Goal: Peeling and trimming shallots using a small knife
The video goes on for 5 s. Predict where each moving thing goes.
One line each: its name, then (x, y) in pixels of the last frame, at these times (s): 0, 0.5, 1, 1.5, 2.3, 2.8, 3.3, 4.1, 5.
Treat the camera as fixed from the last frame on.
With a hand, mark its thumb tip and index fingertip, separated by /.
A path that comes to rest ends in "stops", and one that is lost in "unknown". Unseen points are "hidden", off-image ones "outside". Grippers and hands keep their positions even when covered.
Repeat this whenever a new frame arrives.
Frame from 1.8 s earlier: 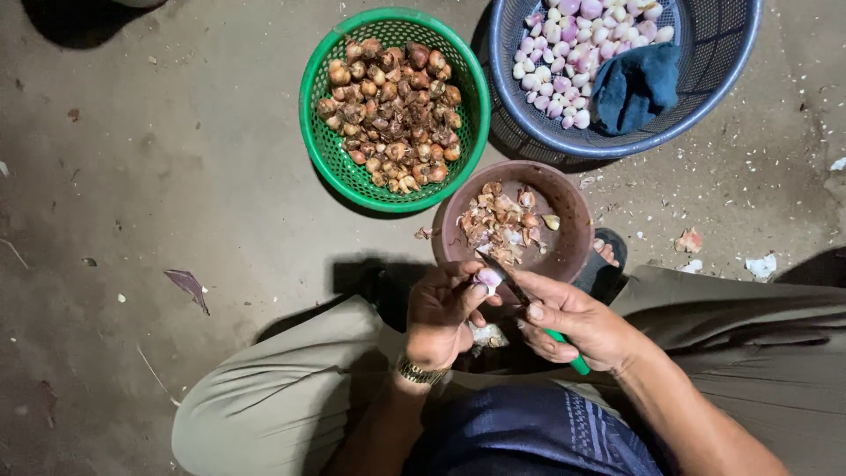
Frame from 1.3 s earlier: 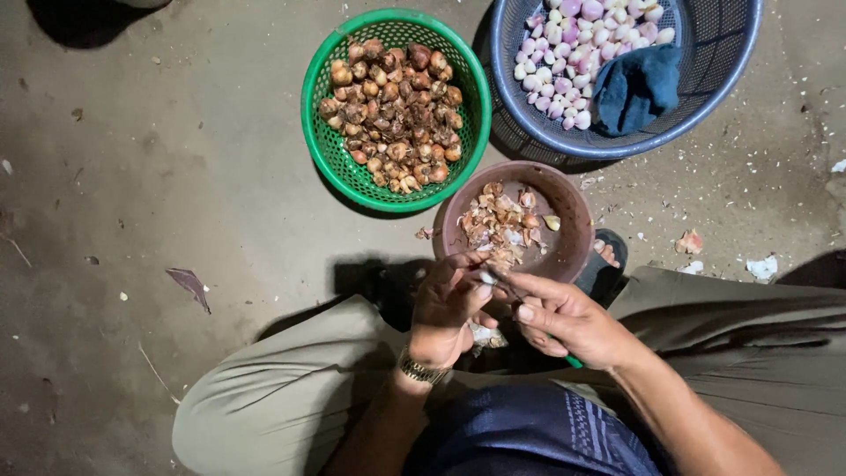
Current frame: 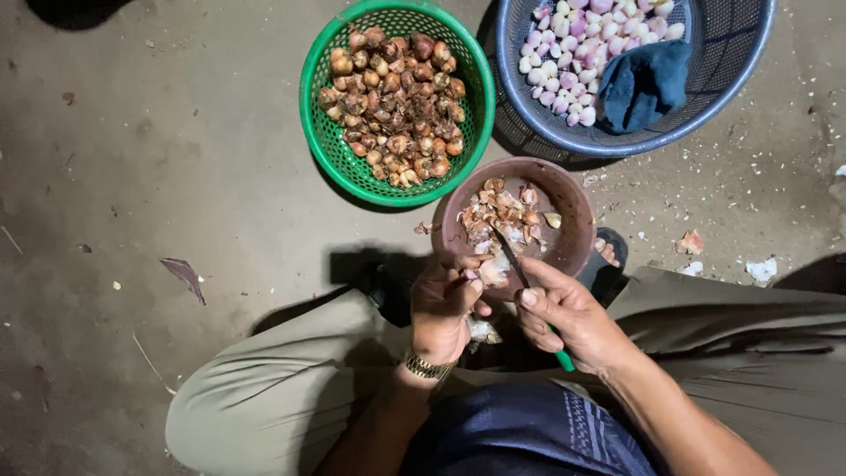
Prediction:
small knife with green handle: (526, 288) (520, 300) (526, 295) (531, 289) (519, 306) (520, 305) (529, 305) (531, 297) (538, 277)
pale purple shallot: (476, 275) (479, 280) (487, 280) (481, 275) (472, 275) (476, 279) (483, 275) (489, 272) (489, 286)
left hand: (481, 280)/(471, 269) (486, 289)/(478, 276) (481, 281)/(487, 265) (484, 283)/(485, 255) (493, 283)/(481, 257) (496, 290)/(480, 270) (489, 281)/(481, 264) (486, 277)/(487, 253) (491, 295)/(485, 275)
right hand: (528, 296)/(516, 256) (518, 304)/(502, 262) (529, 302)/(520, 263) (522, 287)/(516, 236) (522, 322)/(501, 268) (520, 310)/(501, 266) (520, 311)/(504, 244) (526, 304)/(511, 257) (527, 297)/(526, 254)

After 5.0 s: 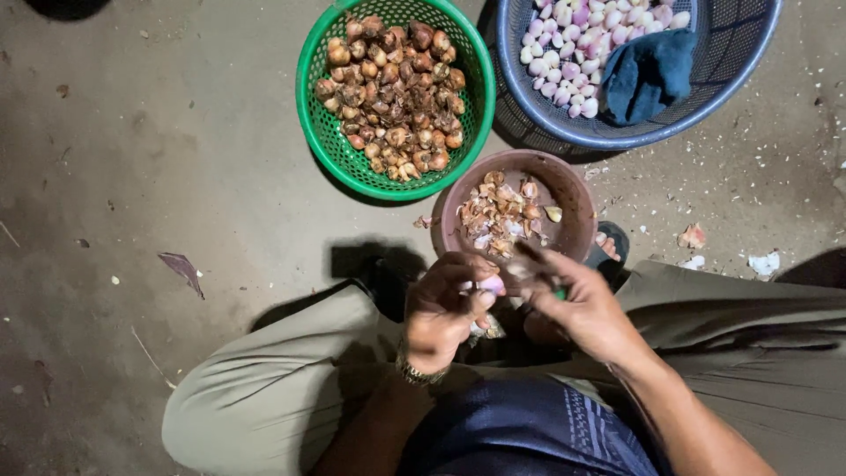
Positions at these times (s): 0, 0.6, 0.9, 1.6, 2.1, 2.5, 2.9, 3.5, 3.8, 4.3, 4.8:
small knife with green handle: (539, 275) (524, 305) (518, 302) (512, 306) (518, 302) (520, 302) (520, 300) (526, 306) (541, 286) (536, 269) (524, 283)
pale purple shallot: (489, 284) (491, 282) (485, 278) (480, 271) (484, 275) (484, 275) (483, 270) (494, 279) (498, 250) (533, 125) (471, 262)
left hand: (491, 293)/(486, 273) (480, 280)/(480, 277) (489, 285)/(478, 268) (463, 263)/(479, 257) (477, 279)/(489, 267) (468, 276)/(490, 280) (473, 271)/(481, 262) (486, 277)/(492, 266) (489, 243)/(490, 258) (546, 118)/(556, 92) (472, 273)/(470, 234)
right hand: (528, 295)/(527, 252) (531, 316)/(503, 262) (525, 311)/(498, 267) (518, 319)/(496, 264) (526, 312)/(501, 267) (526, 313)/(503, 264) (526, 306)/(505, 263) (519, 292)/(506, 252) (537, 261)/(532, 220) (531, 260)/(532, 221) (529, 285)/(509, 237)

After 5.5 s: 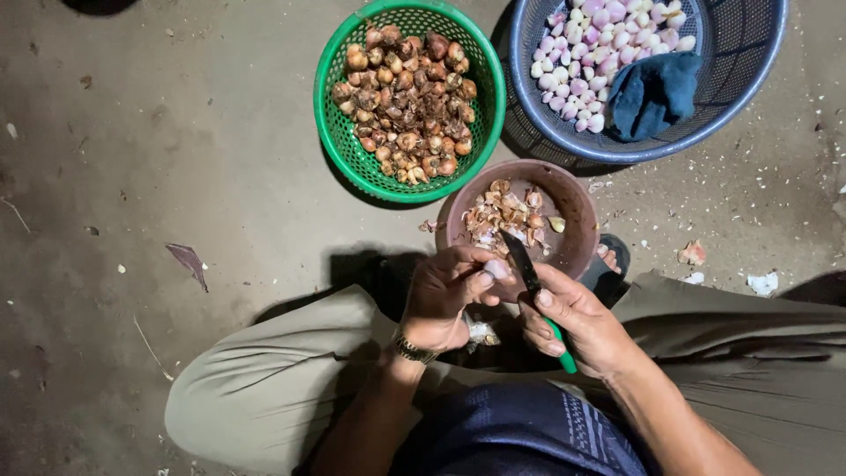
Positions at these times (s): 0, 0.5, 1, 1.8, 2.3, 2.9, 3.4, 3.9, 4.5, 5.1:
small knife with green handle: (534, 291) (537, 293) (534, 295) (577, 265) (572, 260) (548, 254) (528, 269) (530, 291) (540, 282) (557, 265)
pale purple shallot: (496, 270) (499, 269) (494, 267) (509, 217) hidden hidden hidden hidden hidden hidden
orange-brown shallot: hidden hidden hidden hidden hidden hidden (453, 147) (485, 250) (490, 259) (499, 264)
left hand: (492, 271)/(490, 257) (486, 271)/(485, 255) (480, 269)/(486, 249) (502, 212)/(506, 200) (399, 135)/(402, 125) (474, 143)/(474, 137) (443, 161)/(445, 140) (479, 258)/(483, 230) (479, 256)/(483, 247) (483, 268)/(493, 246)
right hand: (543, 295)/(527, 257) (541, 300)/(521, 253) (538, 303)/(528, 260) (542, 265)/(541, 275) (539, 280)/(537, 271) (511, 282)/(521, 276) (522, 281)/(518, 232) (536, 296)/(521, 240) (550, 286)/(534, 246) (553, 278)/(548, 230)

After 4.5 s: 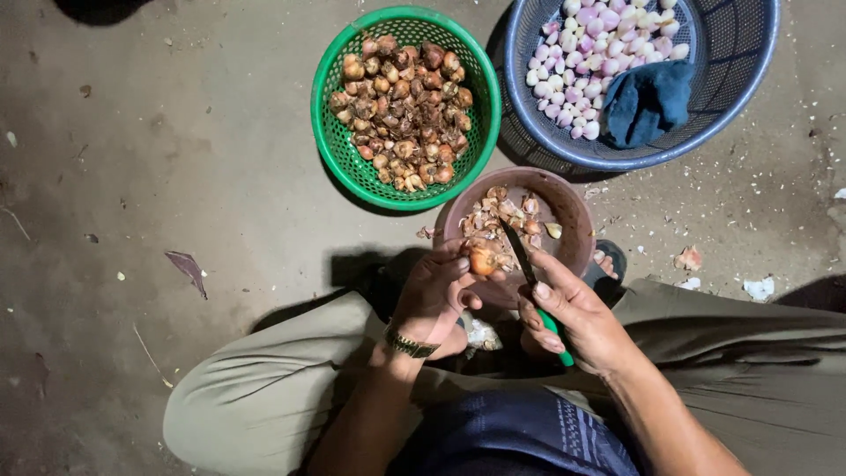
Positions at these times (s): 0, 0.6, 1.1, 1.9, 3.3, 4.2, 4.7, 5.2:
small knife with green handle: (531, 283) (548, 266) (561, 259) (551, 259) (518, 298) (524, 297) (522, 292) (540, 289)
orange-brown shallot: (482, 260) (491, 265) (513, 274) (513, 288) (496, 264) (495, 276) stops
left hand: (472, 258)/(476, 249) (475, 270)/(485, 248) (521, 297)/(518, 268) (511, 291)/(527, 274) (490, 275)/(487, 246) (508, 288)/(487, 271) (504, 285)/(486, 268) (493, 284)/(496, 258)
right hand: (542, 287)/(526, 248) (545, 279)/(540, 232) (523, 293)/(548, 225) (520, 299)/(538, 228) (531, 320)/(513, 264) (533, 311)/(509, 272) (532, 301)/(512, 272) (546, 291)/(531, 265)

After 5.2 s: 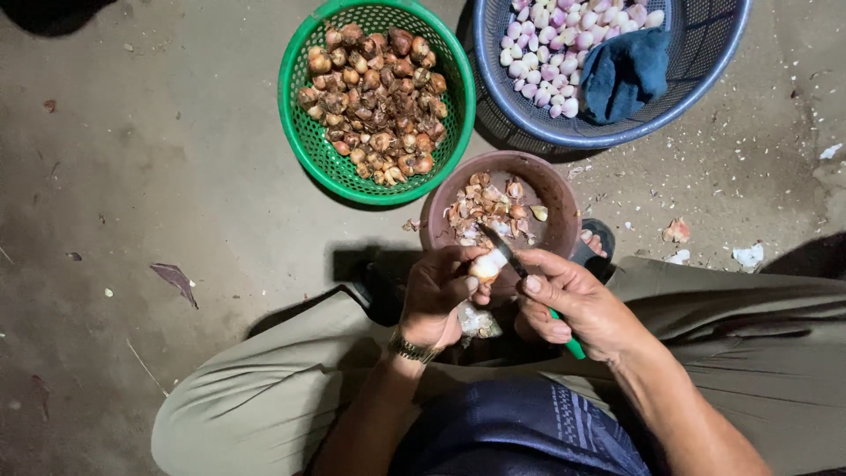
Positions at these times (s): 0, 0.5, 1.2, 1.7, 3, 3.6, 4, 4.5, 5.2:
small knife with green handle: (526, 280) (530, 265) (519, 290) (521, 285) (515, 278) (521, 276) (518, 282) (504, 281) (547, 289)
orange-brown shallot: (485, 268) (482, 270) (481, 260) (484, 256) (477, 257) (482, 254) (478, 257) (470, 259) (466, 249)
left hand: (479, 278)/(481, 250) (476, 277)/(478, 254) (477, 264)/(467, 244) (477, 263)/(471, 242) (477, 266)/(475, 245) (478, 259)/(472, 245) (482, 261)/(474, 247) (457, 250)/(459, 240) (470, 259)/(458, 216)
right hand: (532, 282)/(515, 256) (531, 266)/(519, 242) (520, 293)/(500, 246) (524, 286)/(503, 243) (517, 281)/(503, 252) (525, 282)/(507, 241) (525, 284)/(504, 245) (510, 297)/(493, 260) (530, 284)/(525, 225)

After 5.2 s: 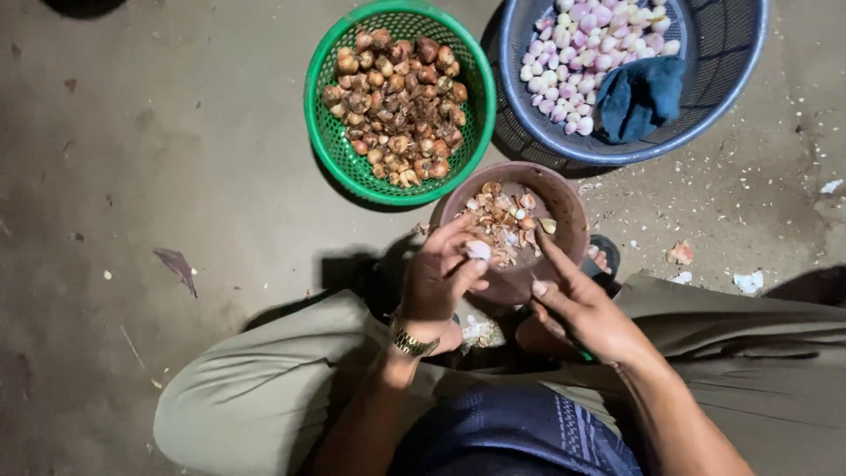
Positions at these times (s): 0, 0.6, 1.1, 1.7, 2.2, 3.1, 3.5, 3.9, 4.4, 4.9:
small knife with green handle: (555, 294) (529, 287) (531, 286) (535, 285) (534, 284) (524, 289) (534, 284) (548, 262) (533, 284) (572, 263)
orange-brown shallot: (477, 250) (493, 261) (494, 260) (487, 251) (487, 259) (499, 274) (496, 265) (491, 267) (493, 261) (487, 253)
left hand: (482, 260)/(471, 218) (486, 258)/(488, 244) (490, 263)/(488, 245) (476, 252)/(482, 239) (494, 261)/(482, 242) (512, 282)/(495, 266) (491, 271)/(486, 253) (485, 273)/(483, 261) (500, 269)/(482, 246) (477, 256)/(475, 246)
right hand: (539, 288)/(536, 231) (535, 289)/(517, 253) (536, 288)/(521, 250) (540, 290)/(522, 247) (539, 289)/(521, 247) (522, 298)/(510, 263) (535, 286)/(527, 263) (548, 266)/(542, 243) (530, 288)/(516, 246) (570, 267)/(567, 221)

